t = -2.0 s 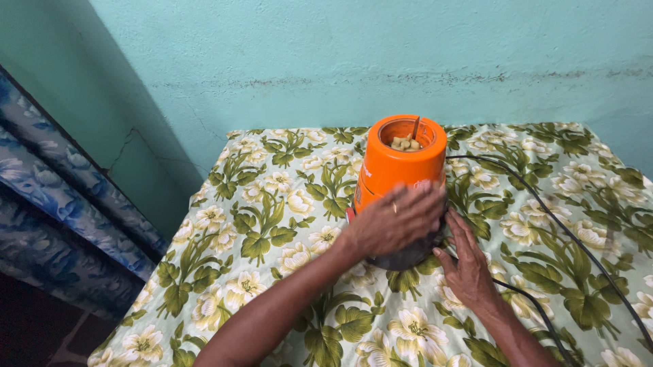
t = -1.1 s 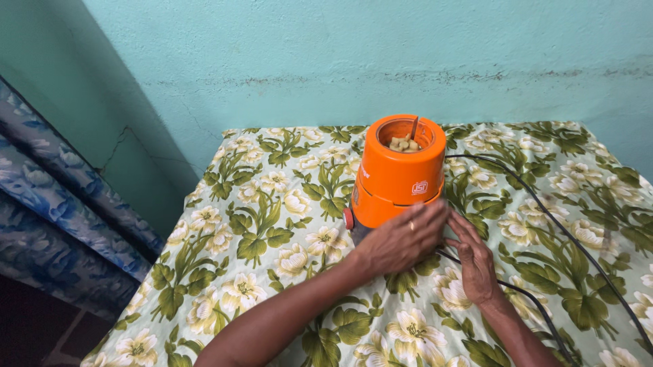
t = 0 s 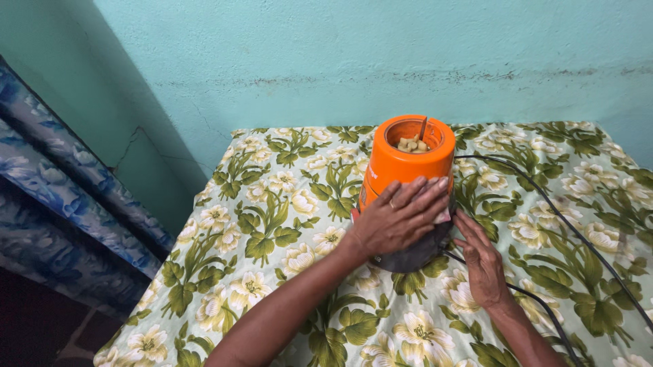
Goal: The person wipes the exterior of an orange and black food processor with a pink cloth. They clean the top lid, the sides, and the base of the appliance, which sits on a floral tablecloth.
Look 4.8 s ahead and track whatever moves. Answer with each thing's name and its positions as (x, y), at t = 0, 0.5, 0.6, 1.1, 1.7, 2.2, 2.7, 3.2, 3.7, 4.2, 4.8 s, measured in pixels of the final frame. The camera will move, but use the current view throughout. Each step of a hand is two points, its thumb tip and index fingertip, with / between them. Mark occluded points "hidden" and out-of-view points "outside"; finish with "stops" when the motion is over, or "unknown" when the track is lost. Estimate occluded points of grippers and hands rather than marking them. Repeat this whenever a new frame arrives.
pink cloth: (435, 207) (432, 203) (432, 204) (431, 205) (416, 189) (373, 166) (357, 180) (355, 191) (388, 225) (376, 205) (378, 210)
left hand: (428, 231)/(446, 205) (424, 229)/(444, 204) (425, 229)/(443, 204) (423, 226)/(439, 199) (417, 215)/(421, 181) (383, 174)/(363, 146) (358, 175)/(359, 165) (354, 188)/(356, 180) (407, 233)/(371, 200) (397, 209)/(358, 182) (396, 216)/(359, 187)
right hand: (472, 247)/(457, 216) (469, 246)/(456, 215) (469, 245)/(456, 215) (466, 242)/(454, 215) (466, 242)/(457, 215) (462, 239)/(454, 214) (459, 239)/(454, 214) (461, 239)/(456, 214) (459, 240)/(456, 216) stops

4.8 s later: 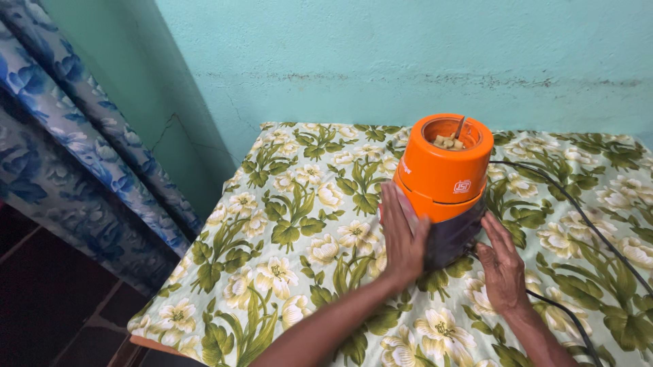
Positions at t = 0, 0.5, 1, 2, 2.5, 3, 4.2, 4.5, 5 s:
pink cloth: (405, 208) (416, 205) (436, 210) (461, 195) (477, 186) (481, 201) hidden hidden hidden
left hand: (424, 214)/(388, 184) (441, 219)/(402, 178) (455, 252)/(462, 215) (463, 252)/(481, 219) (456, 247)/(475, 220) (401, 295)/(417, 264) (435, 173)/(437, 120) (462, 165)/(429, 116) (475, 169)/(398, 143)
right hand: (481, 243)/(485, 218) (481, 242)/(483, 219) (482, 245)/(483, 220) (480, 251)/(495, 217) (449, 254)/(474, 213) (459, 238)/(484, 203) (456, 165)/(493, 122) (488, 149)/(473, 112) (465, 116)/(437, 130)

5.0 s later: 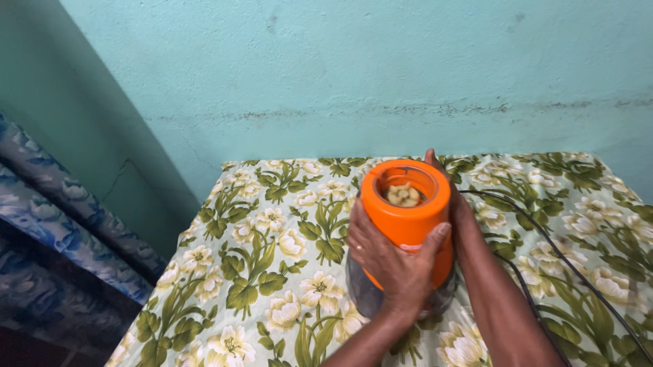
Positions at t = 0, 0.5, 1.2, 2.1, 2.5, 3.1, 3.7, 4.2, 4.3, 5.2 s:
orange and black food processor: (404, 242) (428, 238) (418, 248) stops
pink cloth: hidden hidden (466, 224) hidden hidden (486, 147) (450, 155) (386, 202) (388, 201) (449, 202)
left hand: (447, 225)/(359, 198) (429, 260)/(378, 216) (421, 303)/(386, 262) (418, 312)/(385, 268) stops
right hand: (431, 152)/(405, 166) (473, 190)/(453, 182) (424, 281)/(465, 225) (355, 215)/(368, 174) (462, 193)/(462, 175) (498, 141)/(491, 128) (435, 159)/(430, 163) (376, 235)/(358, 204) (379, 235)/(359, 204) (446, 213)/(438, 183)

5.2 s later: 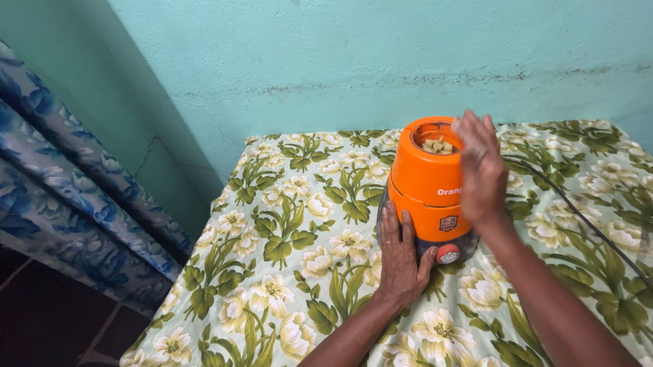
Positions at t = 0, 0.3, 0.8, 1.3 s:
pink cloth: (464, 143) (440, 195) (439, 192) (445, 189)
right hand: (461, 151)/(454, 128) (433, 209)/(430, 179) (434, 206)/(449, 168) (440, 202)/(457, 163)

